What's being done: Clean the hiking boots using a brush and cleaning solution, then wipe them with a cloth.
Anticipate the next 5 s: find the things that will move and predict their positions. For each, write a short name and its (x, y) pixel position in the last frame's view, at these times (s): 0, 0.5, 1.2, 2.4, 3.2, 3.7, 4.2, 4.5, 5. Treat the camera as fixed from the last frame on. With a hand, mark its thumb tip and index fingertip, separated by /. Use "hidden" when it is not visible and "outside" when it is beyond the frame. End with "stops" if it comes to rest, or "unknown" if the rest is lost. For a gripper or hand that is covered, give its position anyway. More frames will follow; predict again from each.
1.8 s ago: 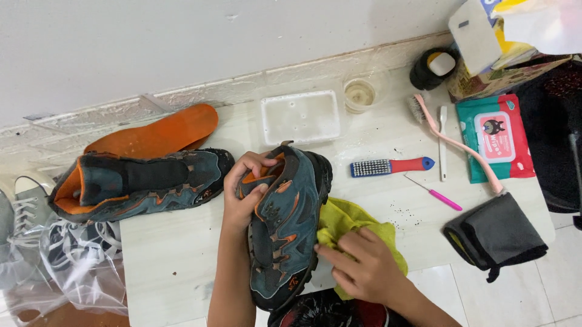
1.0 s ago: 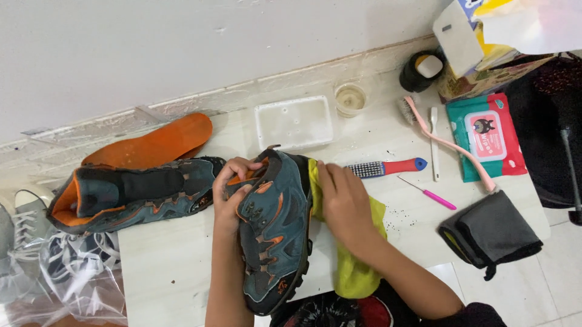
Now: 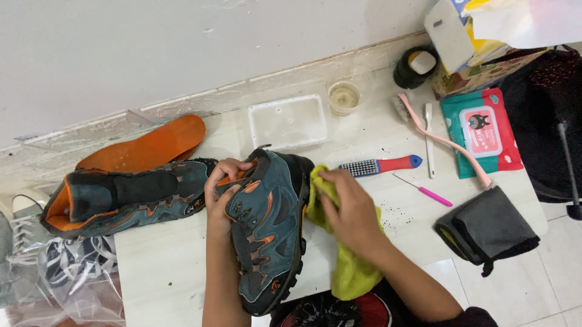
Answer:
teal and orange hiking boot: (268, 229) (268, 230) (264, 226) (269, 231) (228, 238) (275, 245) (271, 247) (265, 243) (256, 241)
yellow-green cloth: (346, 243) (348, 245) (345, 229) (333, 232) (331, 227) (332, 263) stops
blue and red scrub brush: (380, 165) (380, 165) (380, 165) (380, 165) (380, 165) (374, 168) (369, 161) (327, 128) (359, 97)
left hand: (240, 178)/(236, 176) (239, 169)/(231, 153) (230, 179)/(229, 178) (243, 182)/(238, 173) (199, 254)/(182, 209) (274, 256)/(288, 212) (310, 280)/(305, 262) (328, 253)/(310, 242) (335, 224)/(310, 244)
right hand: (324, 196)/(320, 179) (316, 190)/(312, 179) (301, 245)/(294, 253) (331, 252)/(343, 206) (335, 237)/(342, 209) (391, 188)/(369, 156) (373, 169)/(366, 153) (339, 132)/(321, 121) (363, 102)/(349, 90)

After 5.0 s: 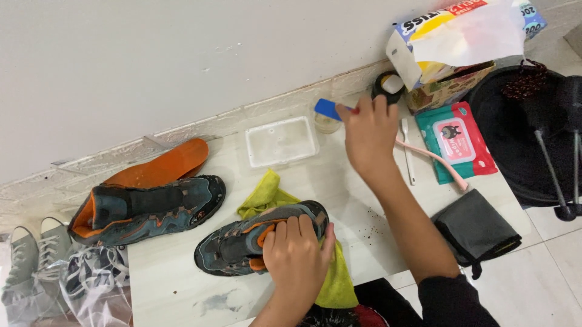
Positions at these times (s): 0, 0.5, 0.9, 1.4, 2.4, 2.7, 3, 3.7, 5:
teal and orange hiking boot: (259, 239) (260, 242) (266, 234) (279, 233) (277, 248) (275, 247) (277, 247) (276, 248) (259, 255)
blue and red scrub brush: (346, 112) (328, 115) (350, 131) (377, 218) (358, 220) (359, 221) (361, 229) (357, 214) (333, 205)
left hand: (330, 223)/(307, 241) (322, 219)/(306, 238) (316, 216)/(307, 238) (317, 226)/(309, 239) (319, 263)/(311, 272) (318, 264)/(310, 273) (320, 261)/(312, 272) (321, 268)/(318, 274) (310, 293)/(304, 286)
right hand: (350, 116)/(337, 106) (353, 120)/(342, 123) (350, 155)/(351, 121) (359, 258)/(374, 205) (346, 204)/(358, 213) (348, 205)/(357, 213) (355, 203)/(359, 214) (343, 202)/(355, 210) (320, 193)/(336, 206)

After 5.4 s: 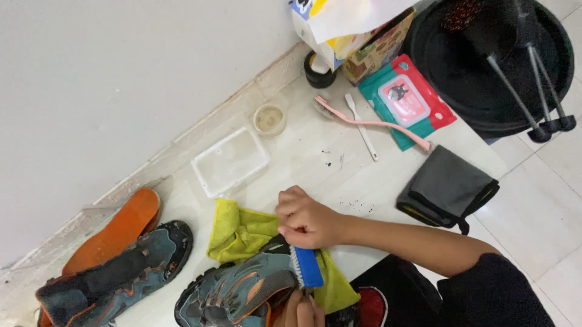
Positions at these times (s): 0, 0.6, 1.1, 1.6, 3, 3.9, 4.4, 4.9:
teal and orange hiking boot: (244, 288) (242, 291) (243, 282) (241, 288) (238, 297) (234, 295) (233, 295) (238, 298)
blue and red scrub brush: (303, 249) (303, 246) (310, 245) (309, 243) (313, 231) (304, 283) (303, 274) (304, 226)
left hand: (311, 299)/(310, 305) (312, 299)/(311, 314) (282, 269)/(276, 281) (272, 244)/(261, 256) (290, 300)/(288, 283) (293, 300)/(292, 294) (290, 300)/(289, 294) (293, 304)/(286, 299)
right hand: (289, 215)/(306, 225) (283, 223)/(299, 233) (299, 211)/(316, 220) (305, 216)/(318, 226) (297, 207)/(315, 216) (283, 247)/(297, 253) (284, 243)/(302, 248) (290, 203)/(312, 211)

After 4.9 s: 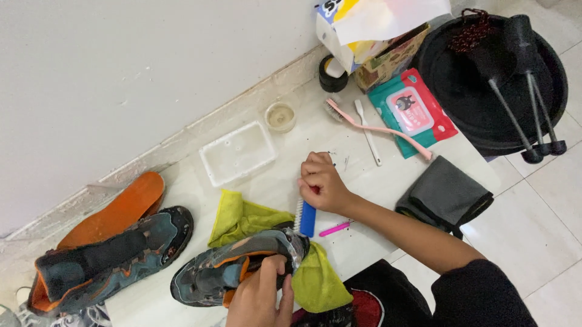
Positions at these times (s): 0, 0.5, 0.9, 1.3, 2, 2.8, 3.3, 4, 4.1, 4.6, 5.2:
blue and red scrub brush: (308, 202) (309, 252) (303, 242) (301, 226) (307, 215) (289, 201) (292, 199) (289, 190) (297, 220) (299, 238) (296, 218)
left hand: (290, 277)/(284, 271) (290, 274)/(285, 269) (290, 276)/(286, 267) (290, 275)/(281, 265) (288, 275)/(279, 259) (278, 283)/(273, 269) (279, 279)/(272, 275) (277, 278)/(269, 273) (277, 279)/(270, 273) (276, 282)/(272, 269) (282, 282)/(277, 278)
right hand: (297, 178)/(317, 189) (304, 227)/(312, 233) (291, 214)/(302, 223) (290, 202)/(303, 212) (296, 193)/(309, 206) (281, 191)/(301, 199) (284, 188)/(297, 199) (280, 176)/(294, 188) (282, 197)/(291, 206) (293, 215)/(305, 225) (285, 194)/(303, 204)

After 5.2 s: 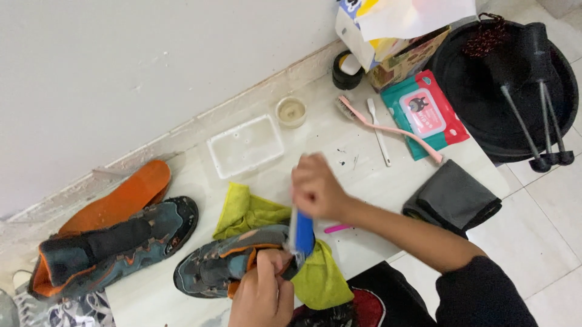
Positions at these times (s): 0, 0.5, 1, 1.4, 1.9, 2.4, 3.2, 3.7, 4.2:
teal and orange hiking boot: (239, 261) (241, 257) (241, 253) (226, 259) (222, 258) (222, 262) (224, 262) (215, 272) (224, 271)
yellow-green cloth: (252, 213) (252, 213) (252, 213) (288, 238) (247, 213) (243, 212) (307, 233) (256, 231) (269, 220)
blue and red scrub brush: (304, 216) (310, 189) (326, 167) stops
left hand: (283, 280)/(278, 276) (281, 277)/(273, 270) (286, 266)/(272, 245) (273, 278)/(259, 264) (266, 279)/(260, 263) (268, 291)/(266, 284) (251, 288)/(242, 287) (266, 311)/(258, 297) (267, 304)/(259, 291)
right hand: (291, 192)/(309, 203) (305, 168)/(315, 181) (329, 195)/(335, 180) (336, 286)/(347, 279) (290, 246)/(287, 240) (273, 226)/(260, 196) (389, 214)/(355, 214) (281, 279)/(277, 270) (311, 228)/(301, 226)

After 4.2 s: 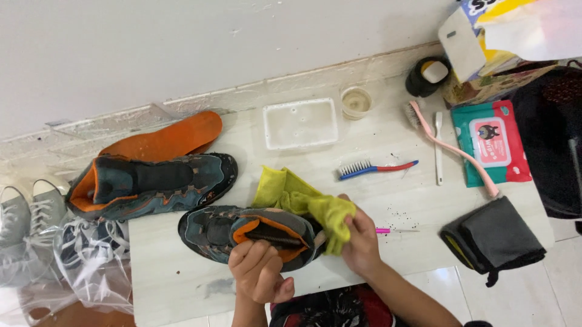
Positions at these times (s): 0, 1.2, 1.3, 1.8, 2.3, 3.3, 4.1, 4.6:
teal and orange hiking boot: (251, 237) (247, 238) (246, 238) (247, 237) (243, 235) (243, 238) (297, 218) (285, 225)
yellow-green cloth: (307, 202) (308, 206) (308, 208) (311, 212) (310, 206) (340, 218) stops
blue and red scrub brush: (378, 169) (378, 169) (378, 169) (378, 169) (378, 169) (378, 169) (378, 177) (377, 216)
pink-handled pick tool: (385, 231) (385, 231) (385, 231) (385, 231) (385, 231) (419, 202) (406, 184) (406, 184)
left hand: (288, 280)/(278, 266) (289, 284)/(278, 268) (287, 286)/(276, 269) (286, 292)/(277, 270) (277, 266)/(268, 266) (253, 246)/(255, 238) (276, 256)/(279, 253) (258, 259)/(248, 244)
right hand: (338, 222)/(328, 218) (327, 242)/(322, 245) (341, 242)/(334, 237) (313, 259)/(309, 252) (310, 247)/(313, 251) (411, 201)/(411, 197) (385, 189)/(382, 182) (382, 231)/(382, 226)

